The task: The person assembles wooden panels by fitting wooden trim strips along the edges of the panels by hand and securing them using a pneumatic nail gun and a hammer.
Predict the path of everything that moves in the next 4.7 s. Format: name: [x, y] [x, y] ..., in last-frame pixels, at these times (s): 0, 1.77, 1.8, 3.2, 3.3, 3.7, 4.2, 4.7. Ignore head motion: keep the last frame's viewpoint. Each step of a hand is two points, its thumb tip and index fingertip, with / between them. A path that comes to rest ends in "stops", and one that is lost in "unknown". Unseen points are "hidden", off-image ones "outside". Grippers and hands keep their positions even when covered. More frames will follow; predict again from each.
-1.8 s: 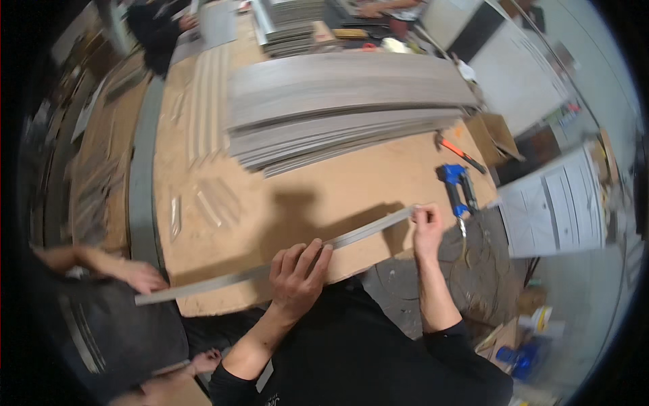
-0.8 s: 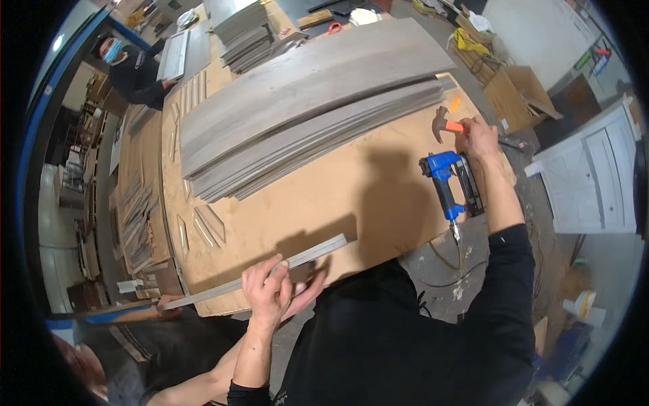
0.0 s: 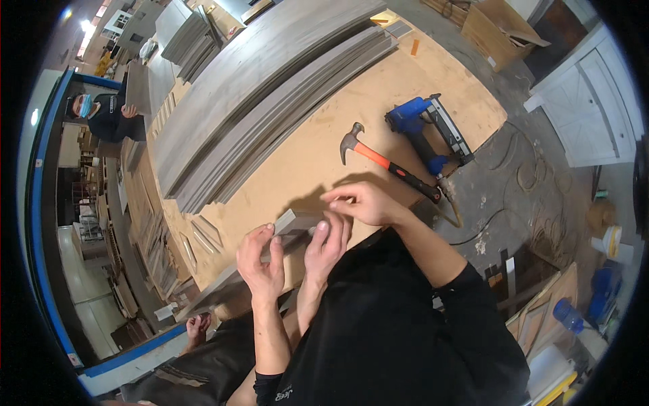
gray wooden panel with trim: [246, 262] [252, 266] [249, 269] [257, 265] [278, 248] [259, 259] [266, 256] [275, 262]
left hand: [276, 238]/[271, 228] [299, 224]/[294, 212] [300, 223]/[295, 211] [244, 287]/[237, 275] [239, 292]/[229, 290] [215, 295]/[217, 292] [221, 292]/[217, 298] [228, 311]/[231, 312]
right hand: [335, 203]/[328, 193] [353, 193]/[350, 185] [355, 194]/[352, 185] [327, 176]/[330, 172] [329, 174]/[334, 170] [332, 167]/[341, 161] [336, 164]/[343, 160] [347, 141]/[353, 134]

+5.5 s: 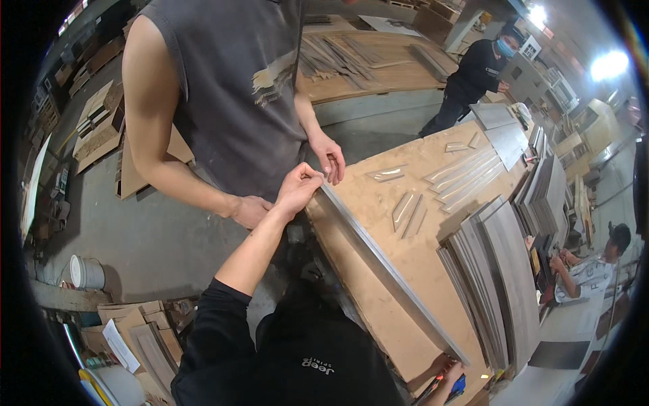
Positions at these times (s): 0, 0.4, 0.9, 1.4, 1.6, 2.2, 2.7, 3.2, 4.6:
gray wooden panel with trim: [393, 276] [388, 265] [390, 262] [381, 244] [388, 250] [386, 245] [380, 305] [403, 301] [377, 275]
claw hammer with orange and black handle: [434, 383] [448, 371] [466, 276] [333, 137] [332, 106] [360, 133] [417, 335] [383, 354] [349, 282]
left hand: [323, 177]/[320, 178] [324, 170]/[320, 175] [346, 212]/[343, 198] [351, 219]/[347, 205] [350, 220]/[347, 206] [345, 218]/[343, 202] [302, 270]/[310, 272] [310, 266]/[340, 264] [324, 256]/[349, 258]
right hand: [461, 356]/[461, 349] [449, 367]/[449, 367] [471, 318]/[477, 306] [381, 233]/[382, 212] [394, 226]/[399, 204] [387, 229]/[396, 206] [406, 355]/[411, 352] [374, 349]/[376, 342] [351, 301]/[365, 302]

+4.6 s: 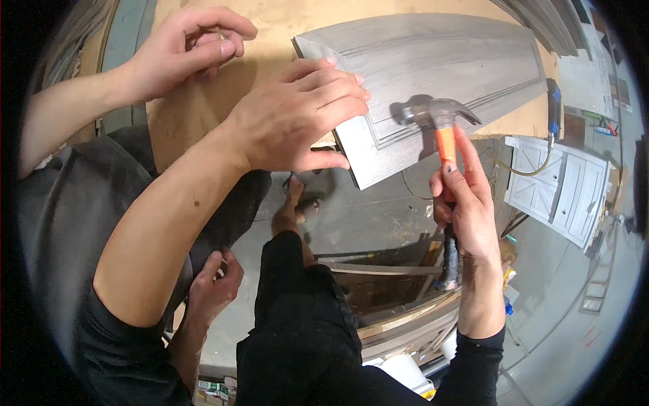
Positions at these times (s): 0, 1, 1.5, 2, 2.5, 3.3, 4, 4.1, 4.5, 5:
gray wooden panel with trim: [436, 79] [441, 79] [429, 77] [429, 80] [430, 78] [461, 80] [472, 82] [474, 80] [445, 60] [441, 54]
claw hammer with orange and black handle: [447, 167] [425, 182] [363, 248] [338, 237] [342, 243] [354, 302] [389, 308] [398, 305] [439, 287] [532, 209]
left hand: [330, 154]/[362, 110] [325, 154]/[354, 114] [319, 160]/[375, 127] [314, 157]/[365, 149] [304, 152]/[365, 150] [313, 111]/[349, 98] [362, 163]/[329, 120] [357, 140]/[323, 99] [312, 104]/[286, 81] [307, 115]/[265, 99]
right hand: [451, 159]/[453, 126] [421, 177]/[424, 142] [359, 238]/[348, 222] [331, 237]/[321, 216] [323, 231]/[311, 211] [364, 286]/[358, 276] [397, 288]/[387, 279] [405, 284]/[395, 276] [433, 269]/[432, 256] [517, 200]/[526, 189]

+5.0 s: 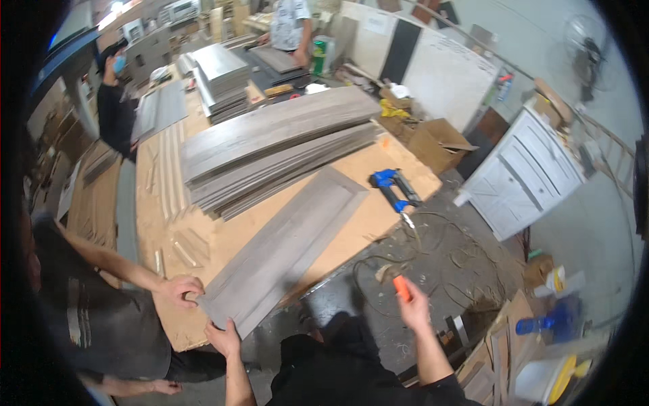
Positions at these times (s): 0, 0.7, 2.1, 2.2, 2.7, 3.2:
gray wooden panel with trim: [286, 249] [283, 259] [286, 254] [282, 254] [270, 271] [281, 263]
claw hammer with orange and black handle: [404, 292] [376, 166] [380, 162] stops
blue pneumatic nail gun: [394, 189] [394, 189] [402, 194] [392, 199] [312, 292] [324, 302]
left hand: [229, 320]/[210, 318] [249, 350]/[245, 350] [264, 340]/[252, 333] [263, 334]/[254, 326] [263, 336]/[251, 323] [267, 340]/[256, 325]
right hand: [400, 292]/[404, 277] [373, 163]/[374, 164] [400, 186]/[394, 178] [390, 189]/[383, 180] [321, 295]/[299, 278] [343, 313]/[326, 277]

